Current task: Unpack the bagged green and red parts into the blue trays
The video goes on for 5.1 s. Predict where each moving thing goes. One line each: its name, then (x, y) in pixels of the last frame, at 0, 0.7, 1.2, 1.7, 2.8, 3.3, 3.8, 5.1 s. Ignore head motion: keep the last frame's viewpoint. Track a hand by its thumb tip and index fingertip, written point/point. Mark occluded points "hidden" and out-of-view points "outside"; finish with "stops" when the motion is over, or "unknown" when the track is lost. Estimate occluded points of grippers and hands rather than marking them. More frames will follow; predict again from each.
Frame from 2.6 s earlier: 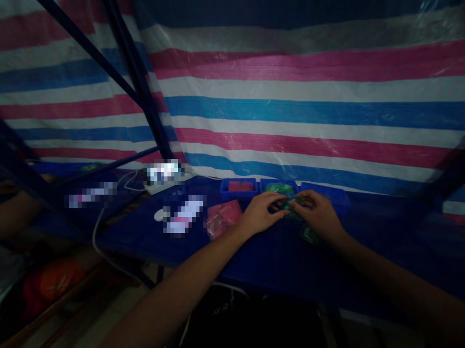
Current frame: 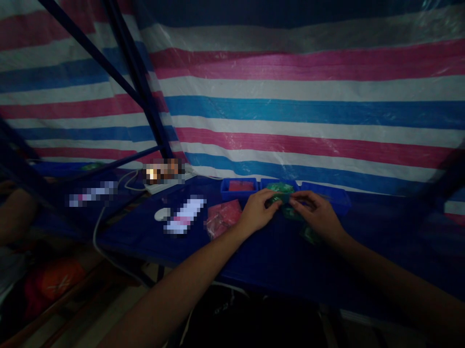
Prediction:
small clear bag for green parts: (292, 215) (292, 215) (292, 215) (292, 215) (292, 215) (292, 215) (282, 214) (285, 205)
left hand: (282, 202)/(287, 196) (294, 216)/(292, 197) (285, 206)/(287, 195) (288, 211)/(288, 199) (290, 225)/(292, 210) (288, 224)/(289, 216) (276, 216)/(283, 205) (286, 210)/(286, 201)
right hand: (292, 203)/(292, 197) (290, 206)/(290, 201) (290, 207)/(291, 198) (289, 209)/(288, 203) (291, 202)/(287, 187) (290, 210)/(284, 200) (295, 242)/(282, 219) (291, 210)/(290, 203)

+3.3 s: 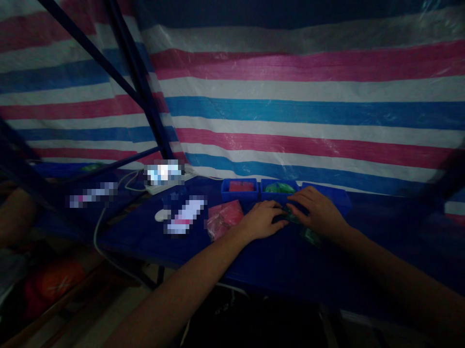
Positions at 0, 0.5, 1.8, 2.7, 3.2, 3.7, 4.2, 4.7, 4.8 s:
small clear bag for green parts: (292, 217) (283, 215) (286, 205) (286, 203) (287, 204) (284, 199) (289, 198) (285, 196) (284, 199)
left hand: (288, 224)/(289, 216) (276, 216)/(283, 205) (286, 210)/(286, 202) (288, 212)/(287, 199) (293, 215)/(292, 202) (285, 207)/(285, 197) (288, 204)/(288, 197) (282, 200)/(281, 195) (282, 200)/(281, 194)
right hand: (290, 210)/(284, 201) (296, 243)/(283, 219) (291, 211)/(291, 203) (290, 209)/(292, 202) (292, 206)/(292, 201) (294, 203)/(296, 192) (295, 203)/(296, 198) (298, 208)/(288, 203) (297, 208)/(287, 201)

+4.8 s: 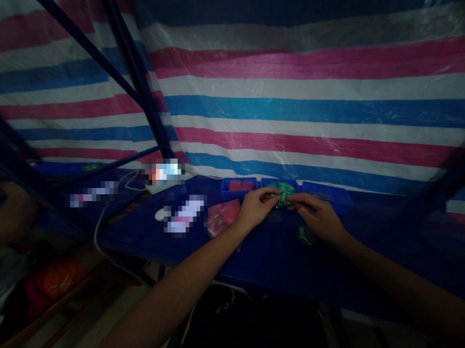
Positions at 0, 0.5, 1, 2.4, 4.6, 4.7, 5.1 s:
left hand: (282, 199)/(282, 193) (285, 205)/(288, 199) (288, 209)/(287, 201) (288, 205)/(288, 206) (286, 207)/(285, 192) stops
right hand: (298, 207)/(288, 200) (296, 204)/(291, 199) (292, 207)/(291, 199) (297, 208)/(290, 209) (315, 196)/(321, 201) unknown

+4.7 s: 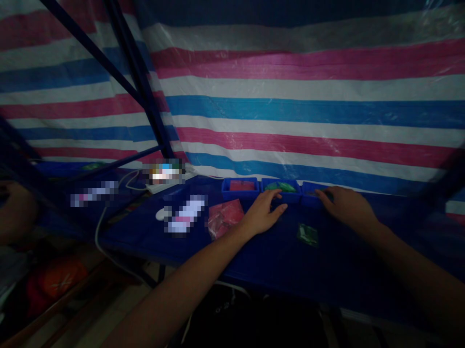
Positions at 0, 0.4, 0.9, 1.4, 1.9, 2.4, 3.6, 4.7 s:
small clear bag for green parts: hidden hidden (278, 212) (285, 202) (286, 199) (288, 200) (282, 204) (286, 195)
left hand: (287, 207)/(286, 192) (284, 207)/(283, 194) (285, 222)/(285, 209) (283, 210)/(292, 199) (287, 205)/(285, 190) (287, 206)/(284, 192) (286, 206)/(282, 193) (278, 191)/(277, 184)

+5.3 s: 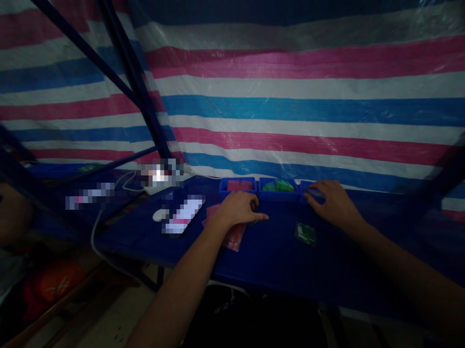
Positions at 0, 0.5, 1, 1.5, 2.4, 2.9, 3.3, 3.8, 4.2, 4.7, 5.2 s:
left hand: (266, 218)/(258, 206) (261, 217)/(268, 214) (256, 219)/(271, 214) (260, 222)/(260, 213) (274, 221)/(282, 212) (281, 215)/(291, 194) (284, 212)/(289, 191) (285, 207)/(281, 195) (285, 210)/(282, 194) (287, 207)/(288, 194) (286, 205)/(285, 194)
right hand: (308, 196)/(308, 190) (301, 200)/(298, 194) (297, 204)/(293, 197) (296, 204)/(292, 198) (294, 207)/(290, 201) (288, 212)/(285, 198) (289, 211)/(288, 203) stops

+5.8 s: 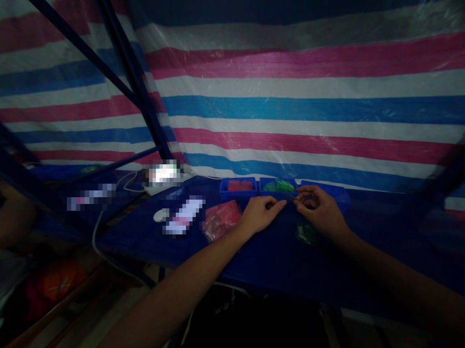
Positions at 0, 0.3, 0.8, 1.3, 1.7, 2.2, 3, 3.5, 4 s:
small clear bag for green parts: (303, 200) (289, 203) (284, 207) (281, 211) (285, 218) (284, 205) (315, 194) stops
small bag of green parts: (305, 234) (305, 234) (305, 234) (305, 234) (305, 234) (305, 234) (305, 234) (304, 226) (288, 221)
left hand: (287, 203)/(285, 206) (290, 207)/(295, 203) (290, 210)/(292, 210) (284, 204)/(288, 204) (288, 216)/(285, 190) (289, 205)/(284, 187) (280, 197)/(284, 194) (277, 200)/(282, 199) (249, 243)/(246, 209)
right hand: (295, 203)/(297, 192) (291, 211)/(286, 198) (291, 209)/(289, 201) (288, 217)/(285, 210) (289, 209)/(287, 201) (288, 213)/(288, 203) (321, 190)/(318, 191) (299, 237)/(300, 223) (286, 224)/(277, 218)

